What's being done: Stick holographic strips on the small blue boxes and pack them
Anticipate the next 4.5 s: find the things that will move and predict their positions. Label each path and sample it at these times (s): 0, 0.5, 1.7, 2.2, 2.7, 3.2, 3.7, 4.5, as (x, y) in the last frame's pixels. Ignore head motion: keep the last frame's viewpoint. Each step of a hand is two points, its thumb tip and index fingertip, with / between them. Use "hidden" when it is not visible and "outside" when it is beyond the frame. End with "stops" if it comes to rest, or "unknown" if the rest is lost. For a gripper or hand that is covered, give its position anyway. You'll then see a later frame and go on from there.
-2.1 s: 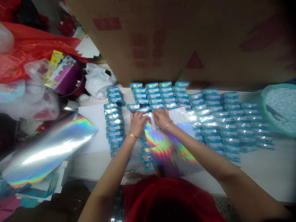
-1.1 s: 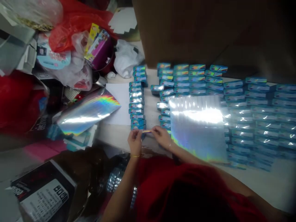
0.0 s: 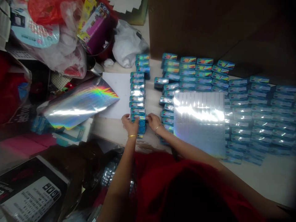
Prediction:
holographic strip: hidden hidden (188, 107) (149, 138) (142, 129) (142, 126) (139, 123) (147, 120)
left hand: (138, 117)/(130, 114) (138, 112)/(129, 106) (176, 109)/(172, 109) (143, 134)/(138, 135) (138, 127)/(134, 128) (137, 124)/(135, 126) (138, 123)/(130, 120) (171, 120)/(165, 114)

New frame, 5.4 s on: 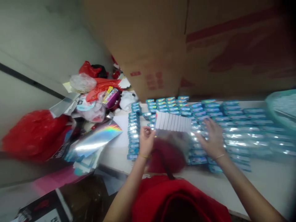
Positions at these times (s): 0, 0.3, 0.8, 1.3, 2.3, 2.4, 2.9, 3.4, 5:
holographic sticker sheet: (170, 141) (173, 150) (175, 161) (172, 154) (182, 148) (178, 141) (187, 146) stops
holographic strip: hidden hidden hidden hidden (187, 123) (191, 130) (150, 144) (137, 151) (135, 151)
left hand: (156, 130)/(150, 130) (162, 137)/(157, 133) (152, 139)/(152, 145) (169, 142)/(168, 141) (188, 128)/(189, 130) (191, 134)/(192, 136) (144, 143)/(142, 145) (133, 152)/(132, 154) (166, 138)/(161, 137)
right hand: (193, 133)/(199, 120) (166, 144)/(161, 128) (174, 151)/(176, 156) (173, 141)/(178, 145) (188, 118)/(189, 124) (193, 118)/(192, 122) (157, 138)/(155, 143) (141, 150)/(143, 152) (171, 148)/(169, 147)

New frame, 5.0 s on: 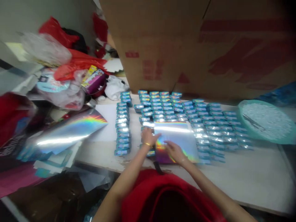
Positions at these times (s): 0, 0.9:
holographic sticker sheet: (176, 142) (59, 127)
left hand: (159, 134)/(153, 133) (71, 140)/(70, 139)
right hand: (165, 145)/(162, 143) (172, 148)/(170, 144)

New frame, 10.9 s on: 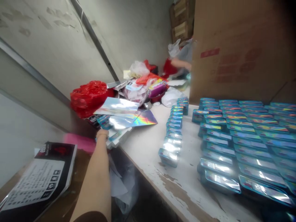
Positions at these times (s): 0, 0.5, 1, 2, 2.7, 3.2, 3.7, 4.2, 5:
bunch of small blue boxes: hidden hidden (274, 179) (274, 179) (274, 179) (274, 179) (291, 179) outside outside

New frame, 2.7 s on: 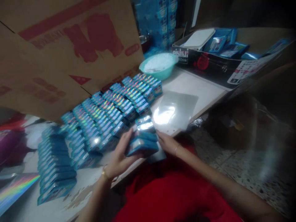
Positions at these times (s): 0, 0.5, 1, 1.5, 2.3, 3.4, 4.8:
blue display carton: (151, 141) (151, 140) (151, 140) (148, 139) (143, 136) (142, 129) (145, 127)
bunch of small blue boxes: (142, 144) (148, 134) (148, 136) (147, 134) (142, 132) (141, 126) (143, 123)
bunch of small blue boxes: (119, 126) (119, 126) (120, 126) (118, 132) (147, 147) (146, 140) (148, 139)
left hand: (138, 152)/(131, 129) (148, 145)/(147, 127) (125, 128)/(120, 117) (119, 140)/(109, 127) (145, 156)/(142, 138) (157, 153)/(158, 135) (174, 116)/(164, 112)
right hand: (157, 138)/(152, 130) (159, 139)/(153, 131) (159, 140)/(154, 132) (158, 148)/(155, 135) (158, 146)/(153, 135) (167, 115)/(169, 114) (169, 107)/(171, 109)

